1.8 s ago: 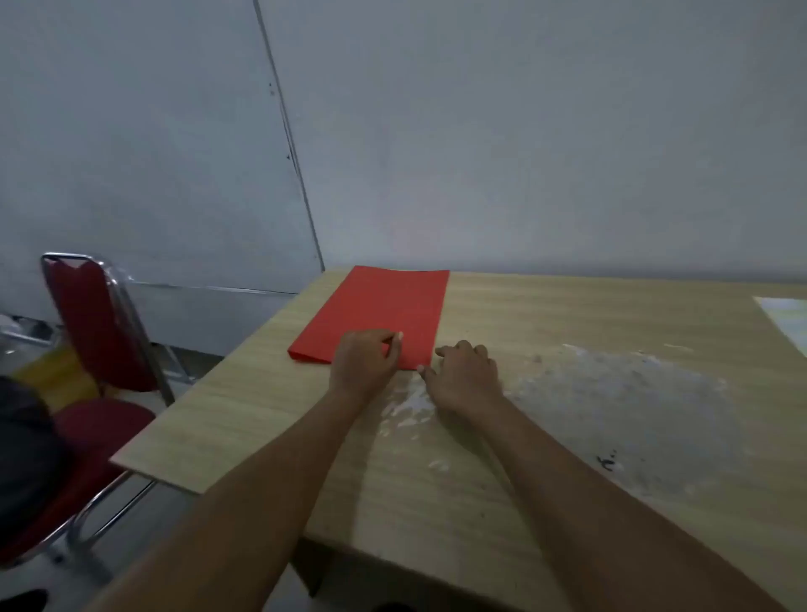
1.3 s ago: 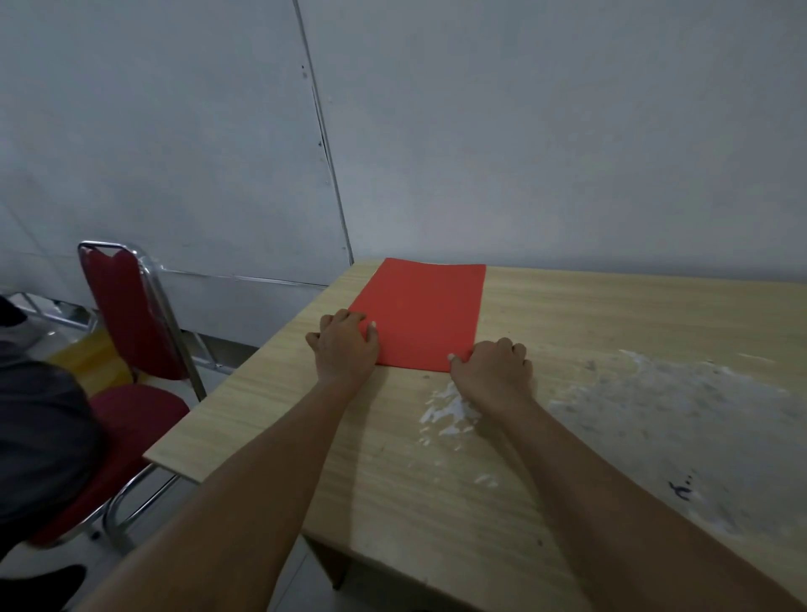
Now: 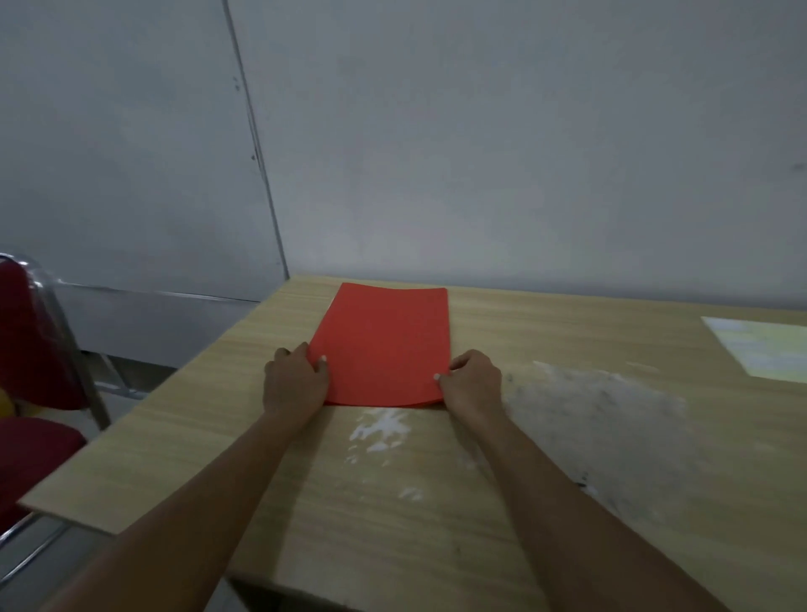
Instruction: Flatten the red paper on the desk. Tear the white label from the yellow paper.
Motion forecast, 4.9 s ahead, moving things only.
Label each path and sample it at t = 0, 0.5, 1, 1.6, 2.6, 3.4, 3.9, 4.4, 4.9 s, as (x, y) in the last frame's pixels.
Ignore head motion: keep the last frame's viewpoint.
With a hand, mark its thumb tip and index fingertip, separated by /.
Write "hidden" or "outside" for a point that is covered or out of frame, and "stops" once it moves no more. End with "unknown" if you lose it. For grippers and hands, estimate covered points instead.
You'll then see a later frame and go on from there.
red paper folder: (386, 342) (504, 374) (571, 414) (577, 422) (558, 410) stops
yellow label sheet: (772, 347) (772, 347) (772, 347) (772, 347) (772, 347) (772, 347) (772, 347) outside outside
left hand: (321, 357)/(305, 353) (442, 387)/(418, 372) (501, 425)/(472, 407) (505, 436)/(472, 415) (578, 455)/(547, 413) (725, 437)/(691, 414) (787, 394)/(755, 362) (788, 379)/(757, 382) (795, 413)/(756, 384)
right hand: (437, 375)/(450, 369) (590, 418)/(599, 413) (680, 477)/(696, 474) (697, 496)/(718, 498) (625, 458)/(636, 425) (744, 442)/(758, 422) outside outside outside

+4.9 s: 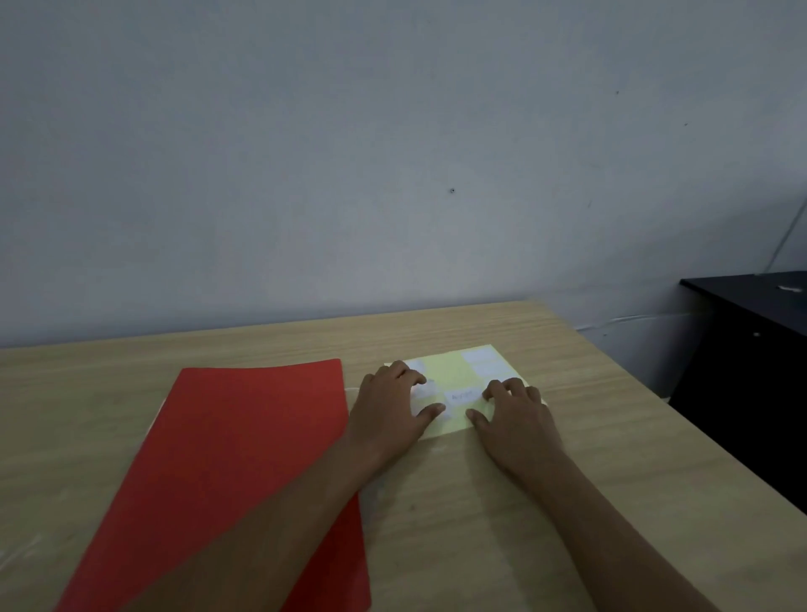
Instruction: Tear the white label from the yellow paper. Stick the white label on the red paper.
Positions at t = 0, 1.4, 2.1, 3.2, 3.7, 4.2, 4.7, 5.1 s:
yellow label sheet: (459, 385) (442, 423) (437, 425) (443, 423) stops
small white label: (463, 396) (445, 436) (445, 424) (217, 398) (195, 384) (197, 384) (195, 388) (196, 391)
left hand: (445, 409)/(427, 386) (420, 459)/(407, 412) (422, 450)/(407, 411) (180, 389)/(181, 401) (164, 375)/(166, 377) (165, 377)/(167, 370) (167, 381)/(170, 376) (170, 382)/(176, 380)
right hand: (469, 413)/(484, 400) (474, 426)/(466, 425) (481, 423)/(470, 417) (242, 387)/(240, 386) (229, 378)/(221, 368) (227, 379)/(222, 370) (228, 381)/(222, 374) (226, 383)/(217, 380)

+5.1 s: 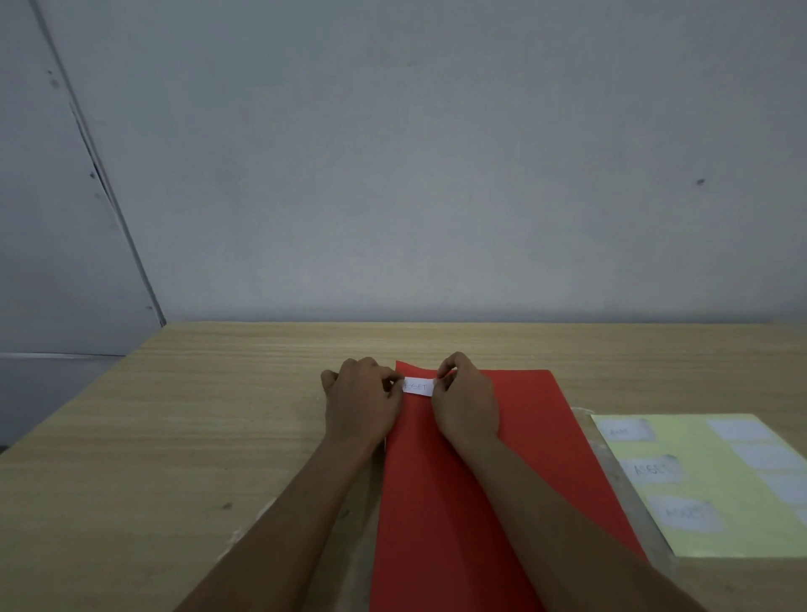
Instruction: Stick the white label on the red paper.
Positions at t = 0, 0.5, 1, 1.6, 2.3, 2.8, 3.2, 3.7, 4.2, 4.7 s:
left hand: (398, 374)/(397, 373) (402, 375)/(397, 373) (410, 389)/(409, 382) (418, 396)/(399, 393) (416, 398)/(408, 380) (414, 398)/(400, 380) (415, 397)/(396, 388) (416, 398)/(401, 377) (416, 398)/(407, 385) (414, 398)/(397, 384)
right hand: (444, 383)/(439, 378) (432, 396)/(428, 388) (425, 404)/(431, 385) (421, 403)/(418, 387) (419, 405)/(416, 383) (421, 405)/(429, 383) (424, 409)/(432, 393) (420, 405)/(418, 385) (422, 409)/(422, 393) (421, 408)/(431, 388)

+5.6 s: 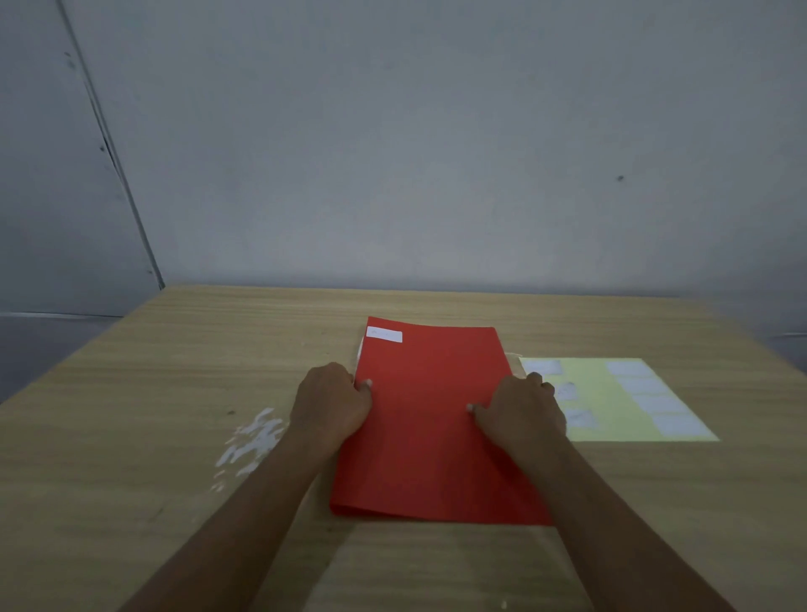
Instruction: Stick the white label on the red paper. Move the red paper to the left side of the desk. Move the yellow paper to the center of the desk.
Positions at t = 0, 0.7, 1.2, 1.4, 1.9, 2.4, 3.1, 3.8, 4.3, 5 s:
red paper folder: (436, 404) (436, 405) (379, 392) (343, 380) (270, 351) (255, 343) (256, 343) (256, 343) (248, 340) (248, 340)
left hand: (365, 376)/(347, 391) (363, 402)/(348, 415) (304, 391)/(289, 399) (265, 381)/(251, 390) (189, 354)/(176, 363) (174, 345)/(163, 352) (174, 339)/(166, 344) (176, 337)/(167, 344) (179, 325)/(169, 324) (442, 425)/(433, 394)
right hand: (471, 402)/(507, 394) (495, 410)/(520, 403) (440, 389)/(453, 381) (395, 377)/(413, 370) (315, 343)/(335, 340) (300, 337)/(320, 337) (295, 338)/(318, 339) (295, 338)/(319, 340) (301, 343)/(323, 330) (454, 428)/(460, 399)

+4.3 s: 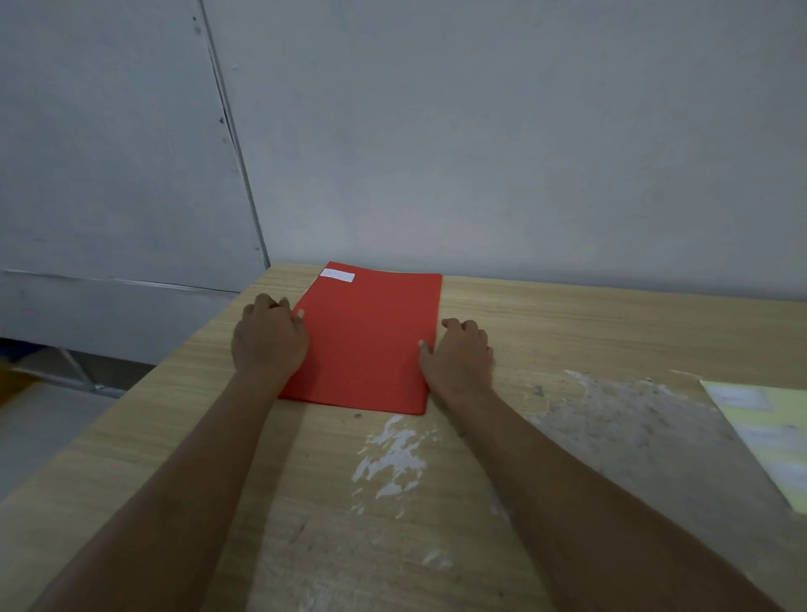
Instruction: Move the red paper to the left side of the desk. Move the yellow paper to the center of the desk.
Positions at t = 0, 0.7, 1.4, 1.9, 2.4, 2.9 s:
yellow label sheet: (772, 435) (772, 435) (772, 435) (732, 410) (673, 365) (667, 333)
left hand: (301, 313)/(289, 310) (627, 470)/(602, 423) outside/(747, 446) outside/(756, 424) (721, 385)/(678, 352) (690, 338)/(655, 314)
right hand: (426, 341)/(447, 326) (644, 477)/(637, 433) outside outside outside (769, 355)/(778, 335)

